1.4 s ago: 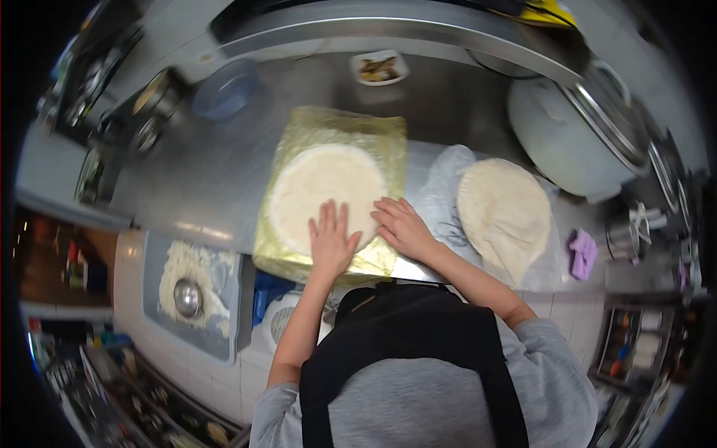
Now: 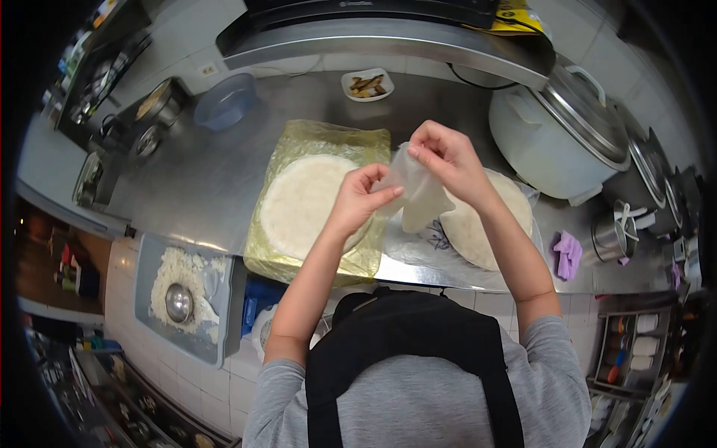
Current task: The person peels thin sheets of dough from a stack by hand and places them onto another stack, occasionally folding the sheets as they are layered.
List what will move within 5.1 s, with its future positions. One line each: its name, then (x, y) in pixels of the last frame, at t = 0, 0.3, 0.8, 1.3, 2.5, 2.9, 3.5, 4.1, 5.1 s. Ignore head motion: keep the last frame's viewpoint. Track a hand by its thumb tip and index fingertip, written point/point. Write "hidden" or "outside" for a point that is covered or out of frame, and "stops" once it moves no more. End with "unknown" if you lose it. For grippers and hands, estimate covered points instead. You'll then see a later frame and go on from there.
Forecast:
thin round dough sheet: (419, 190) (352, 190) (289, 166) (314, 205) stops
left hand: (401, 189)/(398, 175) (329, 174)/(325, 176) (242, 149)/(242, 147) (303, 255)/(303, 245) (403, 224)/(405, 210) (440, 222)/(442, 219) (437, 217)/(442, 219) (477, 262)/(491, 245) (489, 234)/(479, 232)
right hand: (409, 152)/(417, 154) (378, 180)/(381, 167) (311, 125)/(311, 118) (350, 225)/(346, 223) (468, 262)/(481, 231) (468, 262)/(482, 232) (505, 267)/(504, 238) (500, 269)/(501, 240) (493, 260)/(497, 236)

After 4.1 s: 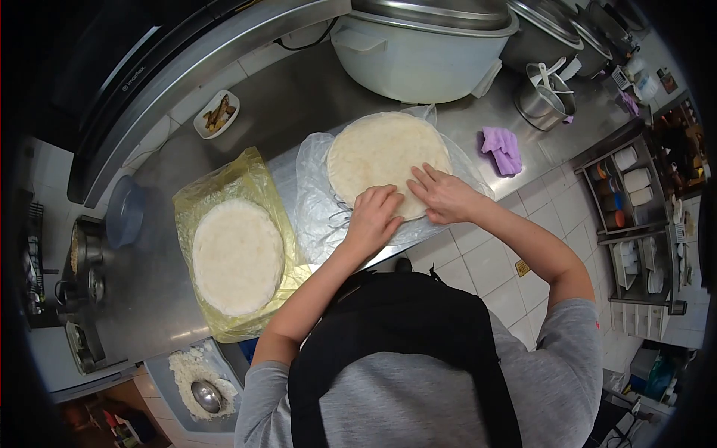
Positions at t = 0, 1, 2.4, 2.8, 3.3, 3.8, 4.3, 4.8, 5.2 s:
thin stack of dough sheets: (388, 165) (387, 163) (384, 163) (356, 177) (356, 177) (355, 175) (355, 171) (354, 168) (350, 173)
thick stack of dough sheets: (388, 168) (387, 170) (383, 174) (354, 183) (356, 192) stops
clear plastic bag: (323, 207) (323, 207) (323, 207) (428, 185) (435, 164) stops
left hand: (400, 220)/(402, 197) (396, 186)/(386, 189) (386, 197)/(392, 186) (340, 228)/(349, 209) (368, 238)/(376, 206) (367, 197)/(362, 202) (356, 182)/(352, 196) (358, 178)/(356, 186) (395, 191)/(387, 176)
right hand: (432, 209)/(414, 181) (417, 207)/(407, 181) (446, 188)/(448, 154) (445, 208)/(448, 179) (406, 220)/(392, 181) (401, 191)/(396, 182) (395, 187)/(394, 173) (395, 172)/(402, 163) (410, 178)/(410, 173)

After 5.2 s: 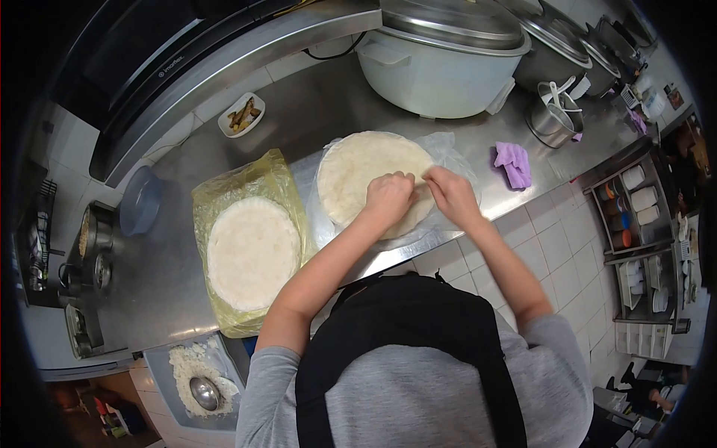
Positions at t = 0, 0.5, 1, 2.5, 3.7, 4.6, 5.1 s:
thin stack of dough sheets: (372, 177) (377, 179) (375, 179) (372, 169) (367, 162) (339, 159) (328, 156)
left hand: (412, 198)/(406, 183) (413, 192)/(411, 182) (422, 201)/(424, 174) (376, 141)/(375, 140) (376, 142)/(380, 140) (321, 131)/(336, 131) (308, 130)/(321, 131)
right hand: (428, 185)/(428, 180) (433, 216)/(428, 203) (437, 219)/(426, 196) (425, 219)/(423, 198) (384, 163)/(406, 141) unknown

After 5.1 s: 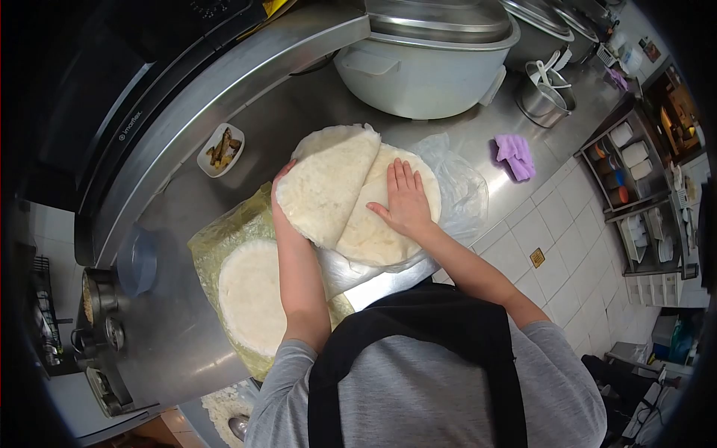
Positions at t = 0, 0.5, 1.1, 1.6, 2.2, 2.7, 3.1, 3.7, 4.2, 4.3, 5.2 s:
thin round dough sheet: hidden hidden hidden hidden (383, 202) (387, 203) (385, 202) (384, 199) (381, 198) (383, 197) (377, 189)
thin stack of dough sheets: (327, 185) (307, 188) (279, 193) (215, 220) (384, 205) (388, 206) (386, 205) (386, 202) (385, 200) (386, 200) (390, 202)
left hand: (300, 161)/(314, 159) (263, 180)/(273, 173) (230, 188)/(241, 173) (183, 193)/(201, 170) (318, 233)/(337, 222) (344, 250)/(344, 235) (383, 257)/(371, 239) (388, 246)/(372, 233) (389, 242)/(368, 226) (388, 244)/(362, 224) (362, 230)/(340, 209)

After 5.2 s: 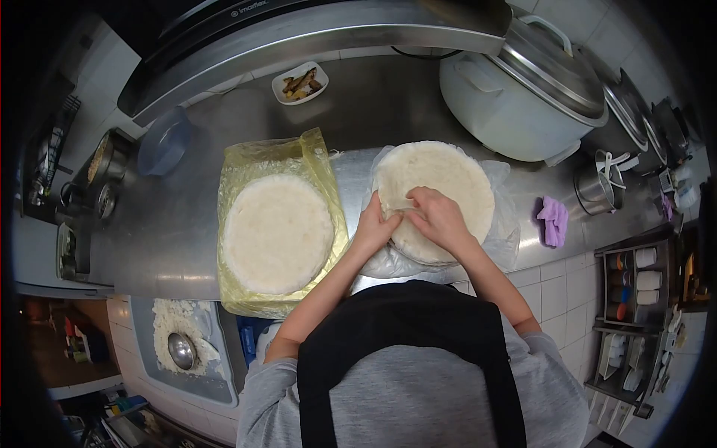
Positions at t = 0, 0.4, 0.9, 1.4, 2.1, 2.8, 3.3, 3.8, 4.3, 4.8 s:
thin round dough sheet: (432, 185) (427, 194) (422, 196) (434, 195) (444, 189) (431, 190) (429, 204) (431, 203) (435, 204) (442, 197)
thin stack of dough sheets: (435, 204) (434, 204) (424, 222) (422, 225) (422, 219) (424, 227) (416, 224) (414, 222) (413, 216) (409, 213)
left hand: (399, 215)/(388, 187) (395, 210)/(387, 185) (388, 226)/(379, 204) (391, 189)/(386, 181) (406, 191)/(409, 180) (387, 214)/(387, 203) (385, 198)/(384, 190) (386, 187)/(382, 176) (390, 176)/(389, 165) (384, 175)/(382, 170)
right hand: (412, 211)/(416, 205) (426, 192)/(429, 190) (428, 190)/(433, 189) (393, 196)/(397, 180) (448, 159)/(456, 160) (393, 213)/(401, 209) (414, 200)/(420, 186) (398, 178)/(408, 174) (418, 170)/(427, 167) (451, 170)/(456, 170)

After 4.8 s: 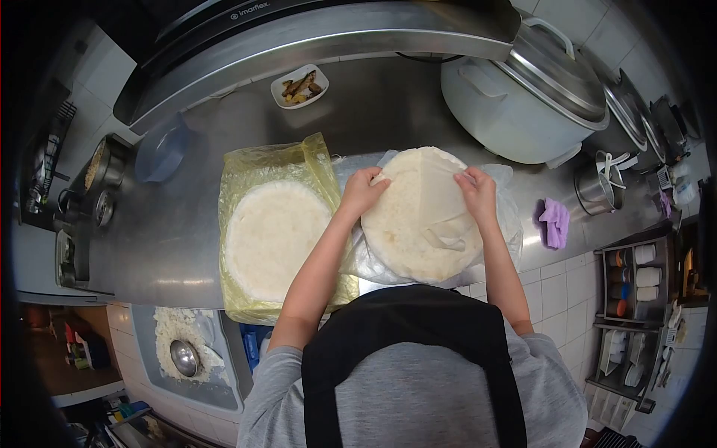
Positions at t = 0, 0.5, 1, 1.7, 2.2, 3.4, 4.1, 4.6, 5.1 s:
thin round dough sheet: (446, 202) (473, 207) (509, 220) (428, 345) (268, 275) (271, 248) (279, 245) stops
thin stack of dough sheets: (412, 217) (417, 216) (421, 216) (424, 213) stops
left hand: (387, 181)/(385, 175) (387, 182)/(385, 178) (385, 180)/(383, 177) (441, 319)/(456, 223) (249, 284)/(248, 264) (275, 302)/(274, 290) (389, 267)/(395, 267) (400, 250)/(399, 253) (403, 250)/(398, 255)
right hand: (454, 175)/(460, 175) (500, 186)/(503, 194) (555, 204)/(556, 212) (457, 320)/(454, 307) (278, 270)/(266, 245) (333, 251)/(329, 251) (418, 281)/(416, 259) (408, 260)/(410, 247) (407, 247)/(410, 245)

